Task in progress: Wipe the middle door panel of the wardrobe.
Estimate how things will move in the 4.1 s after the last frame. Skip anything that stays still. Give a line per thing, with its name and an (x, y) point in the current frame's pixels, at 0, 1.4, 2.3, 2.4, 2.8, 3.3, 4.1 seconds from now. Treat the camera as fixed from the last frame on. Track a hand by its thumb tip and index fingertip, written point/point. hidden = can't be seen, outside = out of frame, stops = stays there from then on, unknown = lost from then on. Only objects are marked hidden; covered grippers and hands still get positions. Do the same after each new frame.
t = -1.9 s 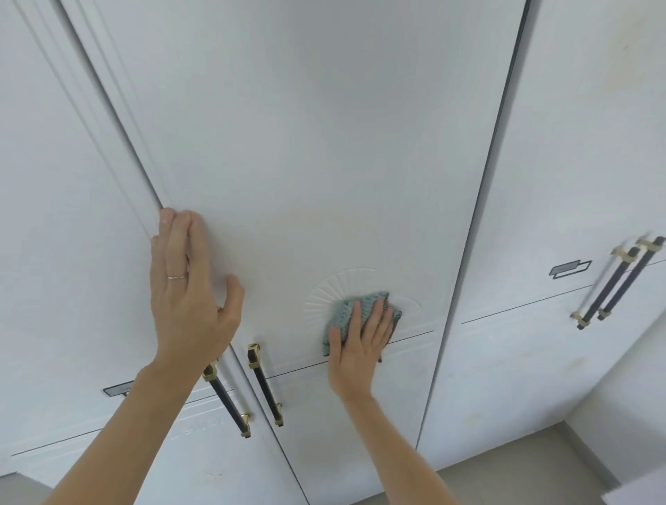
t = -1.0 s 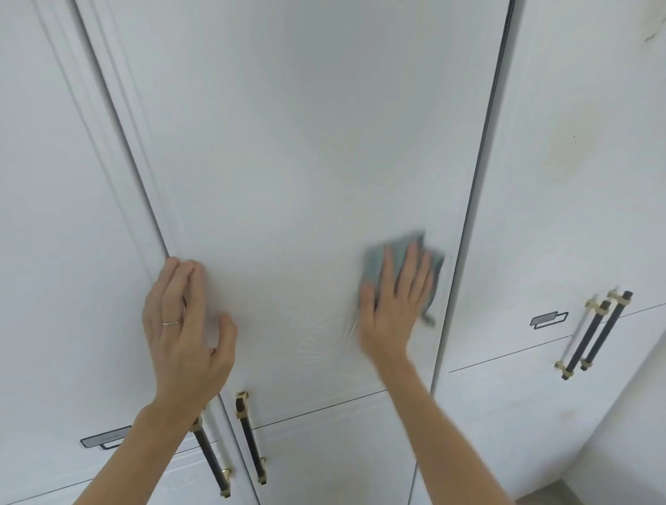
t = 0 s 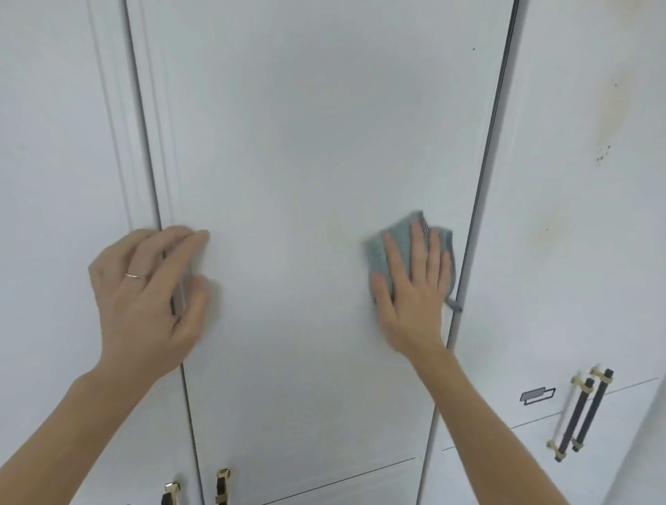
blue-green cleaning cloth with loop: (411, 258) (281, 232) outside outside outside (420, 261) (410, 261)
left hand: (189, 266)/(198, 235) (158, 200)/(160, 165) (108, 97)/(117, 69) (118, 77)/(122, 48) (161, 87)/(150, 36) (213, 185)/(194, 131) (203, 220)/(192, 177)
right hand: (379, 268)/(385, 229) (257, 271)/(225, 236) outside outside outside (388, 263)/(414, 225) (377, 269)/(397, 229)

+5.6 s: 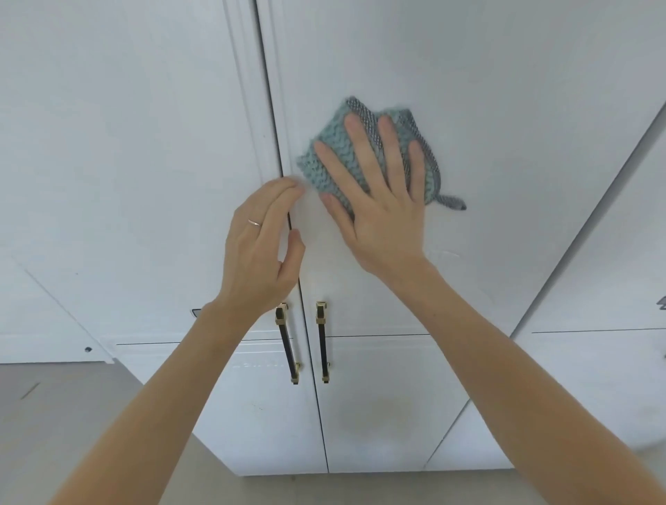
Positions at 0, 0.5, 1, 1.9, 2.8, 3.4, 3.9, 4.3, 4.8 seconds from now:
blue-green cleaning cloth with loop: (373, 158) (402, 308) (539, 217) hidden hidden hidden hidden hidden hidden
left hand: (285, 225)/(290, 188) (312, 250)/(319, 215) (346, 218)/(350, 183) outside unknown
right hand: (331, 181)/(331, 137) (377, 318)/(372, 295) (490, 225)/(515, 183) unknown

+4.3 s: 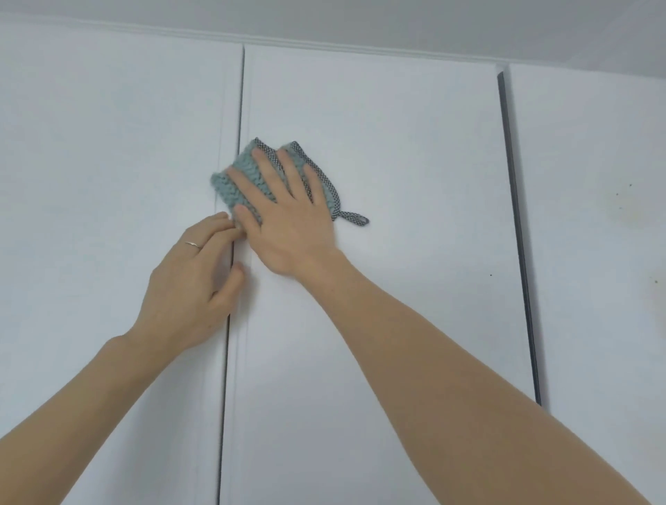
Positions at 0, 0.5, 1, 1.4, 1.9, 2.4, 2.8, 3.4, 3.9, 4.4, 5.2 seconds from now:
blue-green cleaning cloth with loop: (278, 185) (453, 211) (454, 244) (294, 270) (450, 292) (461, 328) (289, 387) (296, 402) (450, 413) (495, 452) outside
left hand: (237, 264)/(240, 235) (253, 267)/(256, 242) (246, 290)/(242, 259) (225, 297)/(233, 264) (232, 332)/(236, 294) (235, 353)/(241, 316) (226, 382)/(227, 330) (220, 389)/(226, 334) (219, 388)/(225, 335) (223, 388)/(228, 342) (220, 447)/(221, 401)
right hand: (242, 206)/(237, 169) (419, 196)/(440, 167) (419, 242)/(430, 208) (255, 294)/(256, 252) (411, 279)/(440, 249) (425, 330)/(442, 292) (246, 419)/(247, 369) (258, 425)/(268, 374) (416, 392)/(453, 368) (455, 441)/(482, 402) outside

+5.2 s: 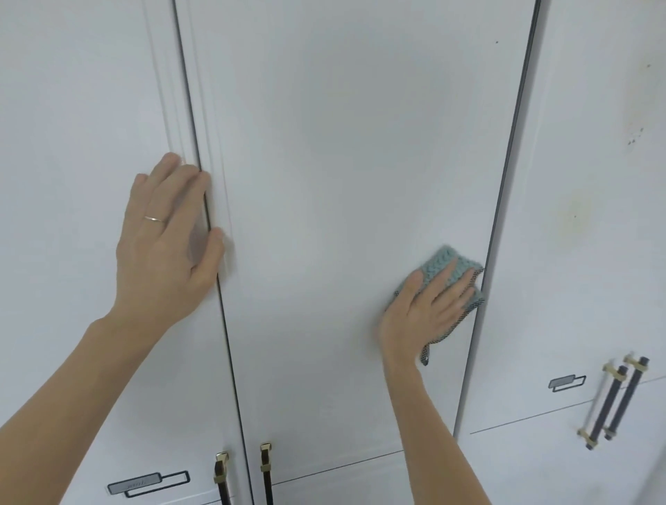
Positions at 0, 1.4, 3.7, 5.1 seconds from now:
blue-green cleaning cloth with loop: (442, 292) (403, 365) (384, 409) (311, 452)
left hand: (207, 222)/(199, 180) (209, 257)/(199, 213) (215, 280)/(201, 230) (208, 282)/(201, 237)
right hand: (421, 274)/(455, 262) (389, 351)/(421, 338) (358, 411)/(373, 381) (313, 458)/(281, 458)

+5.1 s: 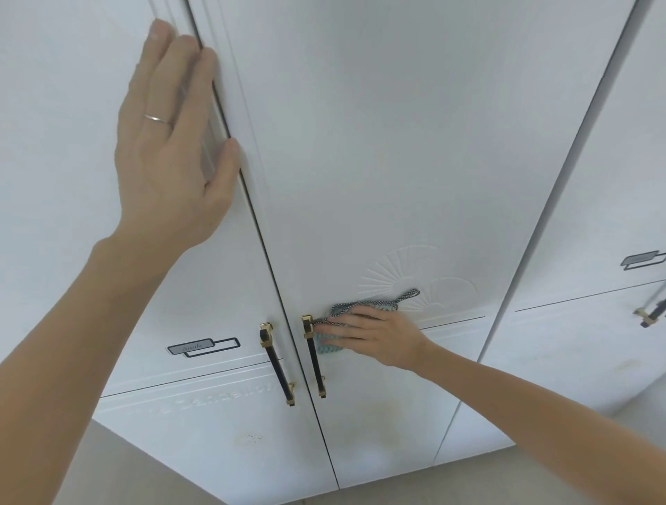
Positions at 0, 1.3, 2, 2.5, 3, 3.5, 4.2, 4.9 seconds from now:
blue-green cleaning cloth with loop: (352, 324) (314, 268) (288, 103) outside outside hidden hidden hidden
left hand: (215, 130)/(191, 57) (211, 127)/(190, 54) (185, 91)/(181, 31) outside unknown
right hand: (354, 329)/(323, 329) (318, 275)/(279, 282) (257, 138)/(226, 90) (189, 21)/outside unknown

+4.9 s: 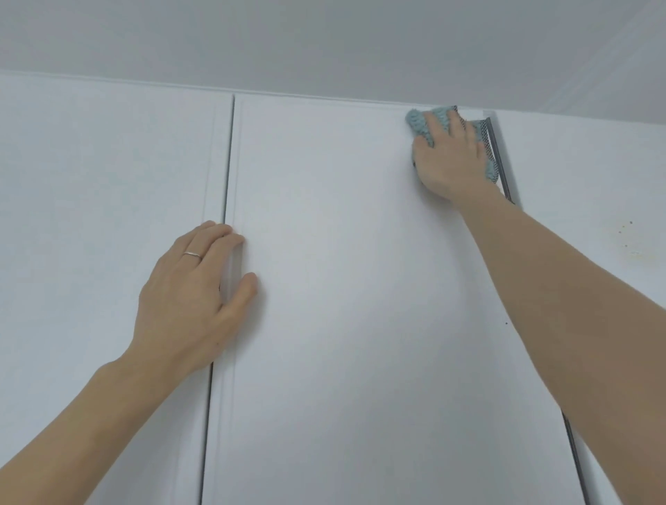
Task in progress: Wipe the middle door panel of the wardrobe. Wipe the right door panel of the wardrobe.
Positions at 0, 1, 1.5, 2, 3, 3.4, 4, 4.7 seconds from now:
blue-green cleaning cloth with loop: (455, 146) (274, 482) outside outside outside (632, 403) (531, 168) (552, 149)
left hand: (246, 274)/(237, 243) (202, 365)/(208, 321) (208, 498)/(215, 445) outside outside/(500, 442) (567, 389)/(535, 349) (543, 265)/(512, 237) (555, 253)/(519, 226)
right hand: (424, 138)/(432, 112) outside/(226, 456) outside outside outside/(577, 449) (601, 416)/(586, 363) (511, 169)/(507, 138) (533, 139)/(535, 113)

